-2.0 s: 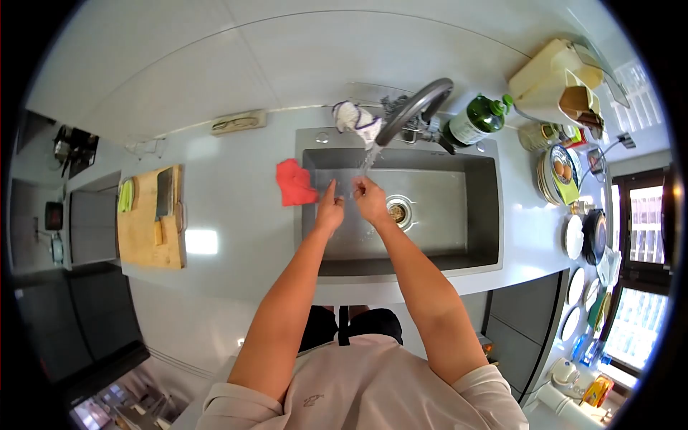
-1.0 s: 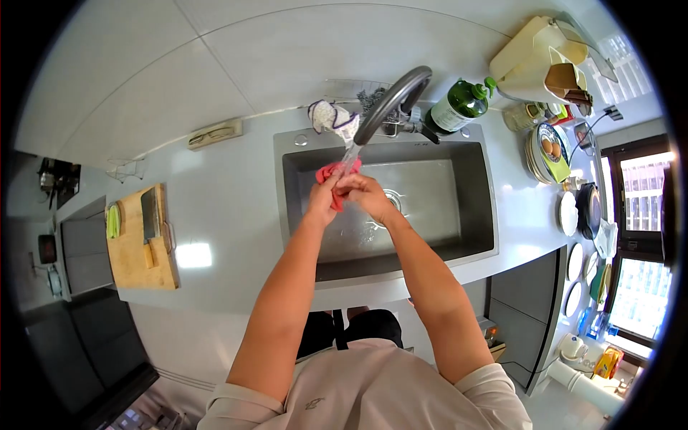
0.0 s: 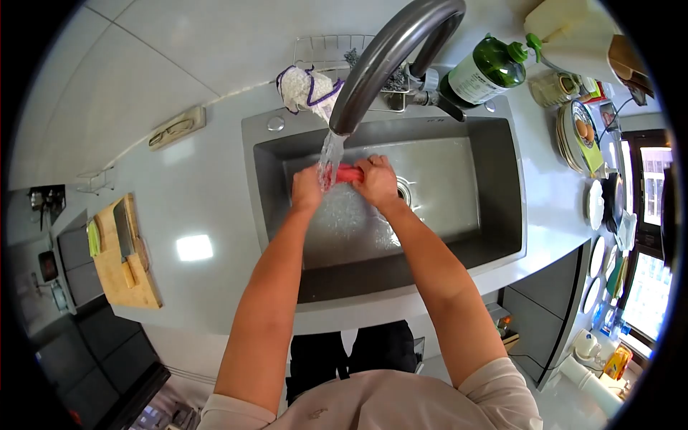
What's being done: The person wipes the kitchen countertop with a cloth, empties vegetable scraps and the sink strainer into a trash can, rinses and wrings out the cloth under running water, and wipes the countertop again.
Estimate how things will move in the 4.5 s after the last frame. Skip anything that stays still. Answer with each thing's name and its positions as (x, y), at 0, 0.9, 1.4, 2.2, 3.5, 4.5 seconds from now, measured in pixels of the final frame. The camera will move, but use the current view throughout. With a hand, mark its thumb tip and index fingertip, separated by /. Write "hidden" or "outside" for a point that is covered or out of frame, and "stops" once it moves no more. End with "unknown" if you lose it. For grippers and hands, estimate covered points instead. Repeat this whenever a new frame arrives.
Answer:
red cloth: (344, 173) (372, 150) (391, 190) (435, 163) (452, 194) (395, 205)
left hand: (323, 179)/(325, 170) (354, 166)/(362, 151) (375, 194)/(387, 187) (417, 167)/(430, 157) (395, 203)/(407, 194) (343, 231)/(351, 213)
right hand: (356, 182)/(357, 165) (382, 161)/(375, 154) (404, 193)/(399, 189) (447, 173)/(443, 165) (442, 212)/(452, 205) (389, 215)/(392, 209)

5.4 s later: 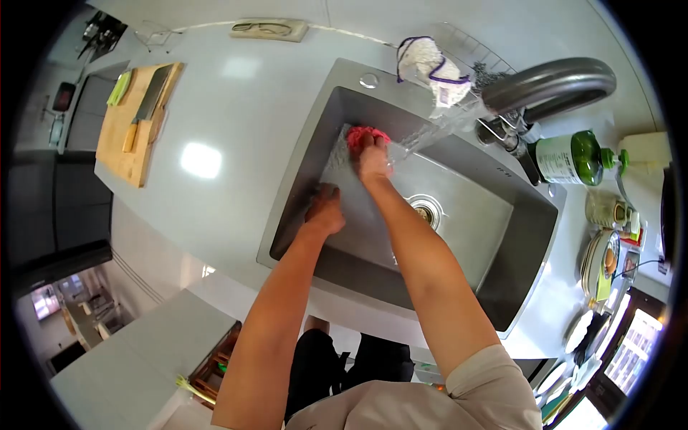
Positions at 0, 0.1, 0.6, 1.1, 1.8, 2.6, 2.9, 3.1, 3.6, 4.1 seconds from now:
red cloth: (365, 138) (356, 135) (348, 175) (352, 167) (370, 185) (386, 198) (366, 182) (360, 179) (400, 188) (397, 210)
left hand: (336, 216)/(336, 188) (337, 214)/(335, 188) (331, 205)/(330, 174) (331, 201)/(332, 181) (353, 205)/(360, 188) (366, 199)/(371, 193) (342, 186)/(343, 178) (345, 184)/(344, 181) (375, 196)/(377, 187) (371, 215)/(375, 203)
right hand: (363, 150)/(365, 136) (352, 144)/(351, 131) (355, 188)/(342, 178) (371, 173)/(359, 158) (387, 190)/(374, 178) (404, 208)/(394, 197) (390, 193)/(380, 181) (383, 190)/(375, 179) (422, 198)/(413, 187) (418, 217)/(413, 207)

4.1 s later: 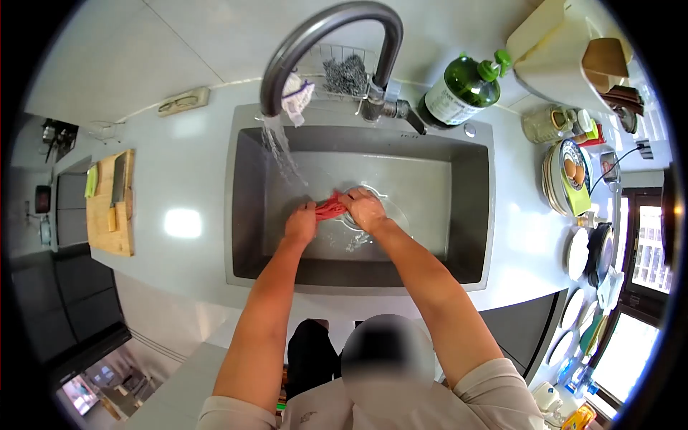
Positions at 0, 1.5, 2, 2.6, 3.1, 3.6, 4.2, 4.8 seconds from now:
red cloth: (331, 207) (332, 148) (343, 148) (356, 179) (375, 149) (342, 176) (283, 136) (303, 163)
left hand: (312, 219)/(312, 208) (311, 159)/(315, 147) (320, 154)/(327, 143) (334, 184)/(337, 174) (356, 153)/(364, 143) (317, 180)/(324, 169) (268, 143)/(257, 130) (286, 174)/(285, 165)
right hand: (349, 206)/(343, 200) (356, 159)/(352, 150) (362, 151)/(358, 147) (374, 184)/(371, 177) (395, 156)/(394, 150) (362, 178)/(361, 174) (307, 152)/(300, 139) (319, 171)/(318, 161)

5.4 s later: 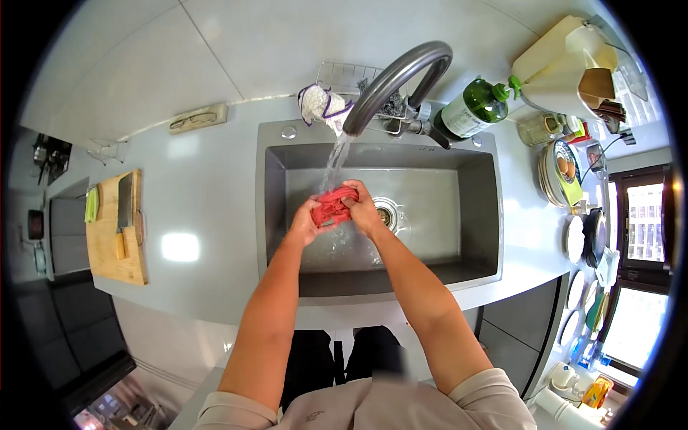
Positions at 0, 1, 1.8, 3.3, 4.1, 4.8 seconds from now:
left hand: (320, 198)/(326, 196) (317, 217)/(315, 198) (334, 215)/(344, 205) (371, 202)/(371, 170) (325, 217)/(321, 191) (313, 206)/(301, 191)
right hand: (342, 197)/(341, 187) (340, 218)/(338, 200) (352, 215)/(343, 182) (401, 197)/(410, 166) (370, 206)/(370, 192) (352, 197)/(352, 178)

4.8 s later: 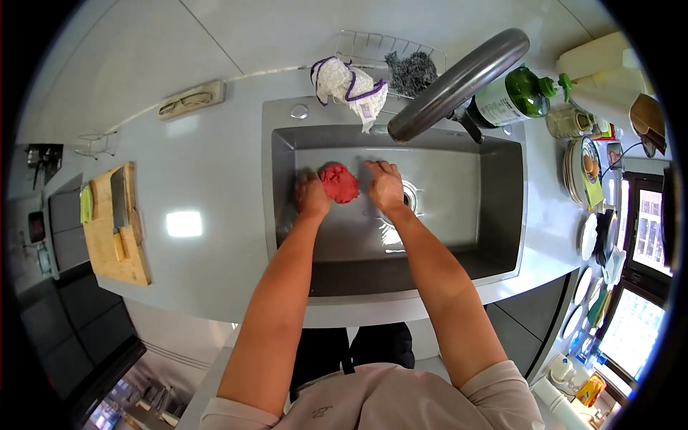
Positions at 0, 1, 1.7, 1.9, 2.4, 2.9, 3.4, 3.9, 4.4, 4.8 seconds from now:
red cloth: (339, 183) (410, 237) (404, 270) (399, 279) (368, 246) (399, 242) (414, 286) (400, 249) (407, 308) (390, 255)
left hand: (326, 191)/(312, 174) (382, 225)/(392, 203) (374, 242)/(381, 227) (381, 267)/(388, 250) (387, 228)/(385, 220) (377, 226)/(382, 212) (396, 269)/(391, 258) (372, 231)/(376, 215) (394, 302)/(383, 288) (354, 232)/(359, 217)
right hand: (370, 182)/(370, 161) (407, 221)/(398, 200) (444, 237)/(433, 211) (442, 232)/(437, 201) (408, 265)/(407, 230) (397, 240)/(405, 205) (419, 251)/(412, 232) (397, 244)/(395, 219) (401, 255)/(397, 240) (390, 247)/(390, 228)

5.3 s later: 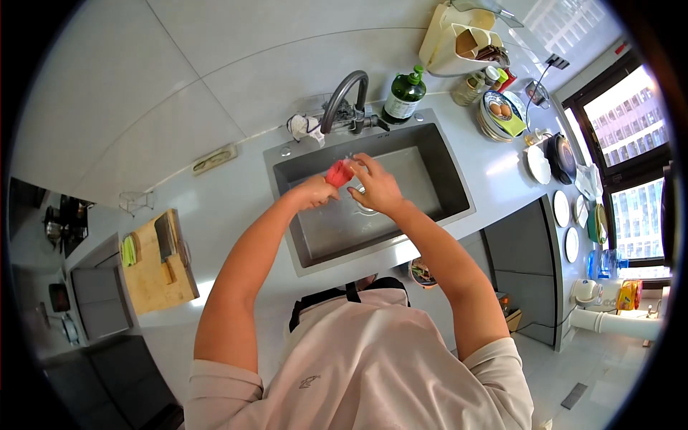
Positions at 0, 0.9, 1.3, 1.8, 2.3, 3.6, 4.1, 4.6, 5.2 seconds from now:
red cloth: (339, 174) (335, 183) (336, 179) (336, 185) (325, 189) (308, 201) (294, 199) (280, 217) (216, 212)
left hand: (340, 197)/(331, 195) (319, 184)/(319, 181) (322, 176)/(321, 172) (331, 198)/(326, 183) (315, 180)/(323, 183) (272, 149)/(279, 156) (269, 205)/(292, 202) (252, 219)/(254, 196) (191, 218)/(192, 204)
right hand: (353, 190)/(348, 163) (342, 192)/(342, 188) (338, 200)/(339, 195) (346, 179)/(344, 174) (341, 188)/(339, 174) (340, 180)/(340, 172) (286, 169)/(274, 154) (272, 182)/(261, 164) (241, 201)/(238, 193)

